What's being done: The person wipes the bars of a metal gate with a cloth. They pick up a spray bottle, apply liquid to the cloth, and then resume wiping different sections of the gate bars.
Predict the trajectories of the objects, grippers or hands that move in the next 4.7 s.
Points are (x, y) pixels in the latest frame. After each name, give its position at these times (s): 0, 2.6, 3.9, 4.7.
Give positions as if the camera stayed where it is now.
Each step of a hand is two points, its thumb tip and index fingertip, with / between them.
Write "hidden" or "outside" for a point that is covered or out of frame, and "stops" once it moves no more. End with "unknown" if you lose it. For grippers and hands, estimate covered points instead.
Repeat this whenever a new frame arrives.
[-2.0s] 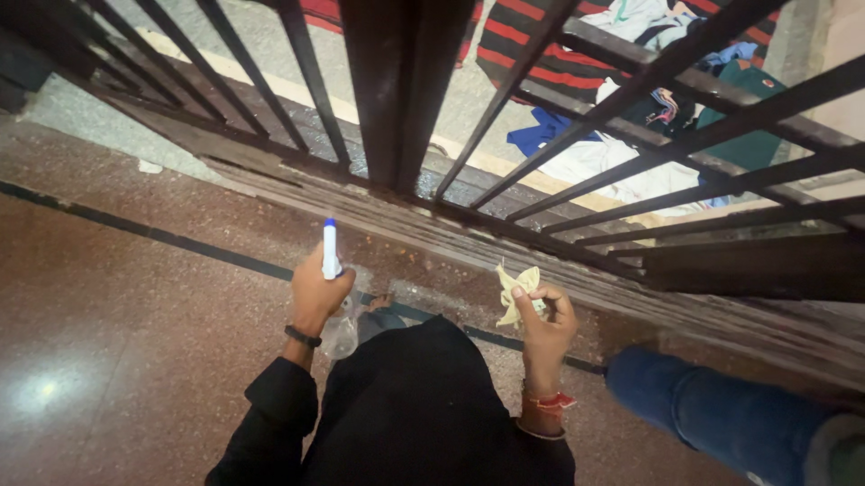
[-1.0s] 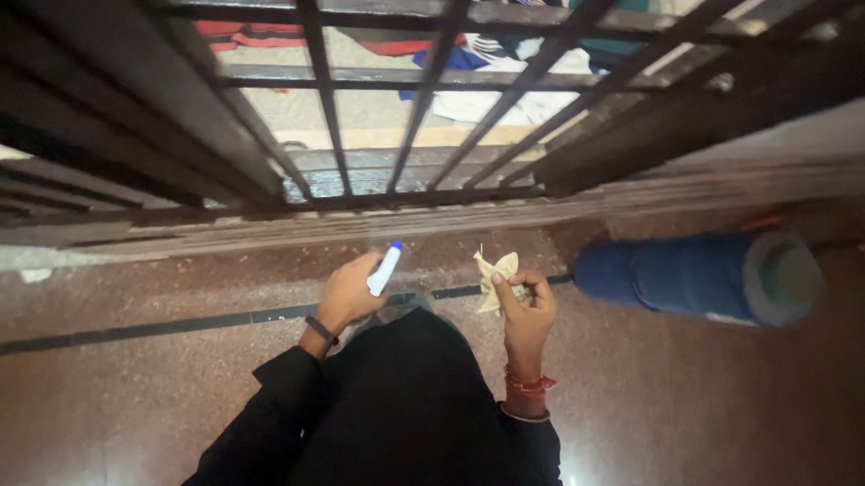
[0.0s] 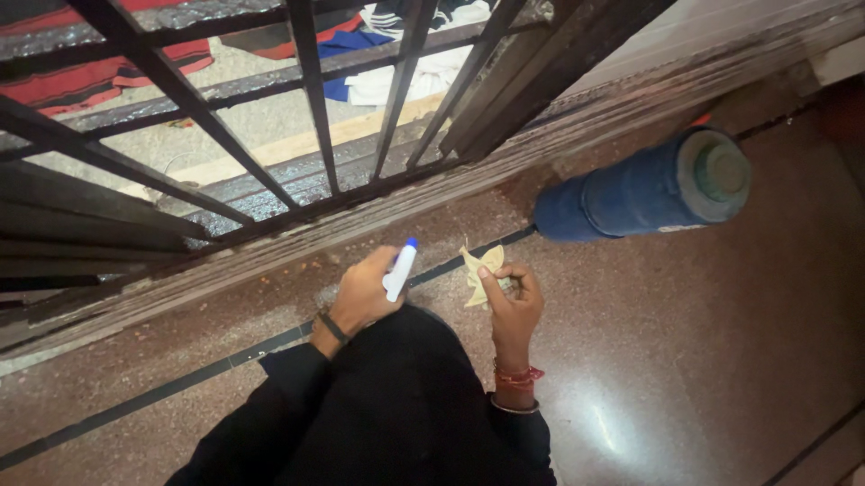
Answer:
clear spray bottle with white and blue nozzle: (396, 278) outside hidden hidden
small pale yellow cloth: (482, 273) (415, 234) (503, 109) (518, 80)
left hand: (405, 282)/(400, 259) (12, 385)/outside (35, 180)/(6, 142) (64, 105)/(14, 67)
right hand: (484, 274)/(496, 276) (420, 239)/(429, 220) (481, 96)/(497, 91) (500, 82)/(514, 81)

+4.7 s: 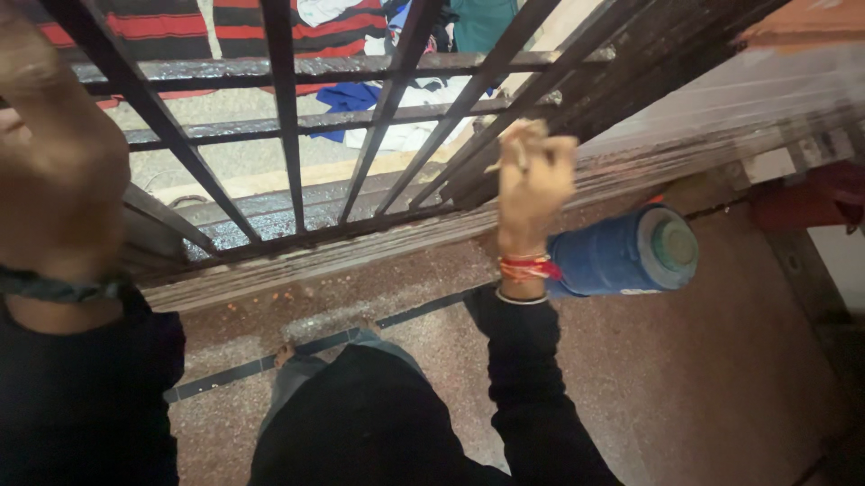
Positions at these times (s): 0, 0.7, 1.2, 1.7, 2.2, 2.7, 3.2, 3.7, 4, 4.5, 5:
small pale yellow cloth: (522, 138) (483, 202) (468, 220) (476, 214) (531, 159) (541, 163) (518, 153) (467, 194) (454, 194) (458, 197) (424, 211)
left hand: (132, 110)/(96, 72) (315, 252)/(297, 212) (600, 346)/(608, 310) (639, 364)/(648, 333) (584, 371)/(595, 348) (269, 221)/(270, 189) (187, 190)/(186, 145) (173, 181)/(183, 140) (179, 188)/(184, 142) (187, 189)/(187, 144) (184, 185)/(175, 143)
right hand: (506, 138)/(518, 138) (470, 196)/(476, 183) (462, 216)/(466, 206) (472, 209)/(479, 200) (519, 147)/(530, 148) (533, 161)/(545, 154) (510, 157)/(521, 153) (466, 194)/(473, 185) (445, 200)/(449, 193) (451, 195)/(457, 188) (429, 215)/(428, 208)

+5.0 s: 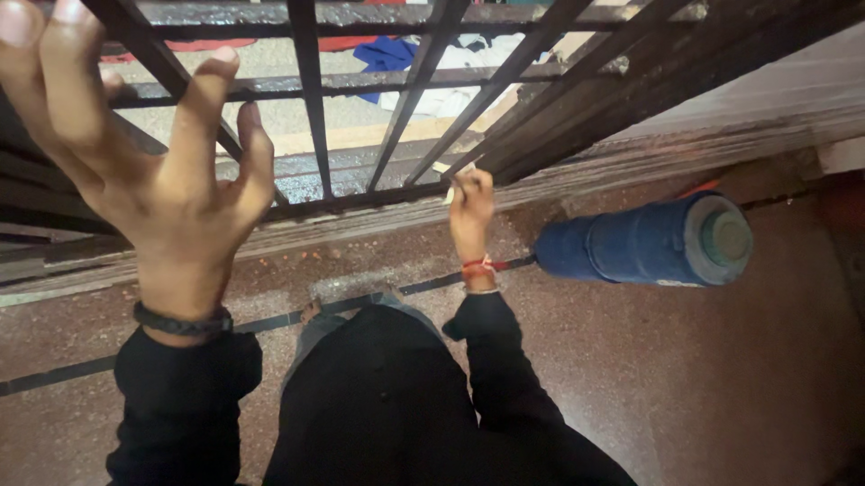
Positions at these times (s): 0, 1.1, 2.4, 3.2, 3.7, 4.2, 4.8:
small pale yellow cloth: (456, 180) (468, 184) (453, 190) (432, 186) (435, 179) (429, 179) (427, 179)
left hand: (211, 130)/(202, 84) (221, 128)/(207, 91) (342, 251)/(329, 201) (341, 249)/(329, 232) (341, 250)/(327, 239) (338, 248)/(327, 234) (333, 246)/(323, 228)
right hand: (460, 184)/(460, 176) (470, 194)/(466, 176) (458, 203)/(451, 189) (433, 203)/(425, 184) (437, 199)/(427, 181) (441, 204)/(429, 174) (434, 201)/(425, 174)

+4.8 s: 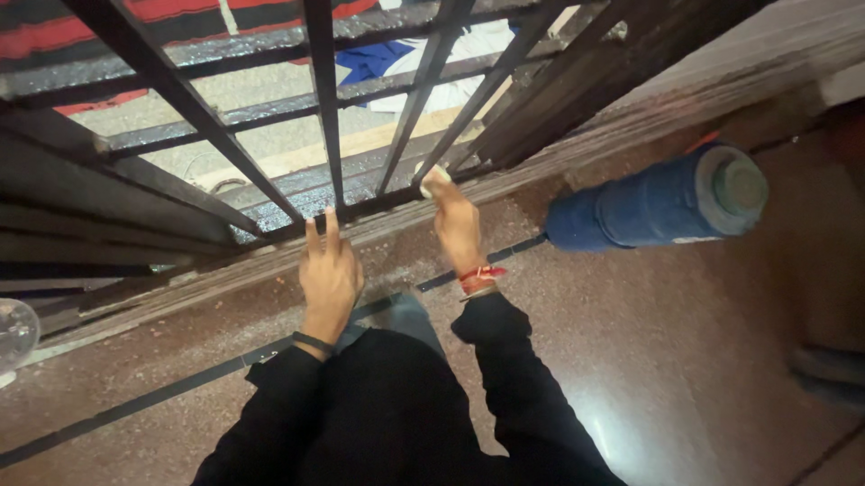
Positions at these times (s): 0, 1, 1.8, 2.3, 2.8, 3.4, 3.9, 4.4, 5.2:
small pale yellow cloth: (434, 180) (435, 181) (441, 182) (455, 190) (473, 171) (467, 171) (472, 173) (467, 180) (461, 178)
right hand: (444, 199)/(432, 175) (451, 209)/(431, 174) (458, 213)/(437, 171) (467, 198)/(455, 173) (473, 190)/(465, 172) (473, 192)/(463, 168) (468, 205)/(472, 165) (466, 204)/(475, 162) (462, 207)/(467, 171)

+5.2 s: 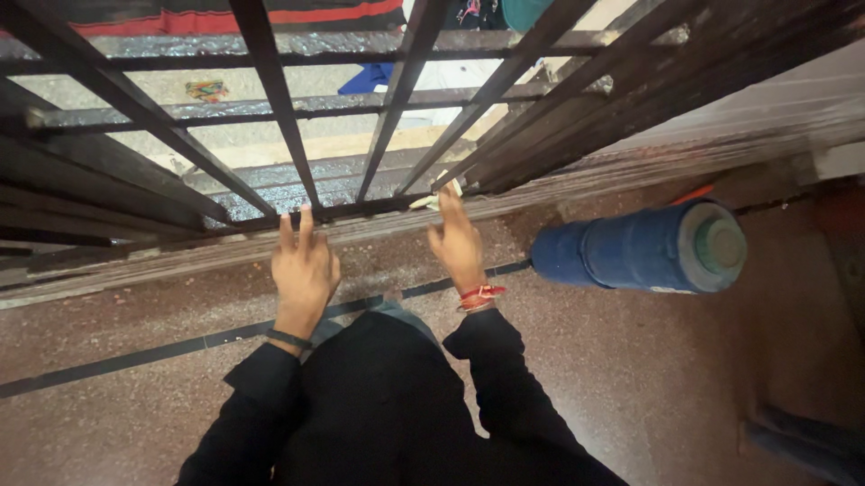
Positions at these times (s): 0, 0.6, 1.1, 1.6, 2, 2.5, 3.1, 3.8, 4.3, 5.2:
small pale yellow cloth: (438, 197) (443, 199) (445, 195) (524, 185) (477, 184) (469, 191) (489, 179) (510, 164) (511, 173) (560, 148)
right hand: (435, 226)/(444, 191) (451, 219)/(455, 180) (456, 209)/(448, 173) (521, 186)/(530, 176) (477, 188)/(488, 169) (477, 193)/(486, 171) (491, 181)/(501, 168) (496, 158)/(529, 160) (526, 178)/(537, 172) (534, 149)/(536, 146)

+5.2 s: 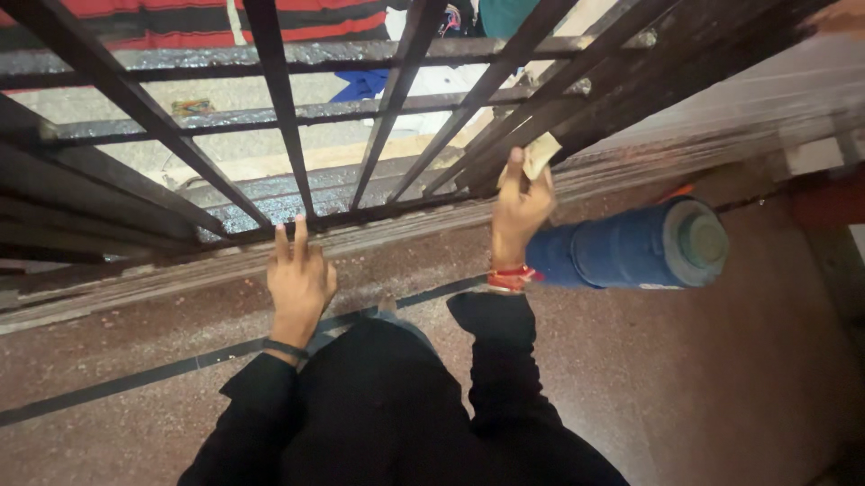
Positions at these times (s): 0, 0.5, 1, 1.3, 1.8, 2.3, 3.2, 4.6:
small pale yellow cloth: (539, 153) (560, 130) (554, 130) (581, 109) (560, 116) (531, 137) (547, 128) (439, 208)
right hand: (515, 154)/(516, 151) (509, 153)/(533, 133) (533, 127)/(556, 126) (555, 110)/(572, 101) (548, 109)/(556, 117) (527, 126)/(535, 126) (533, 125)/(545, 120) (436, 210)/(436, 202)

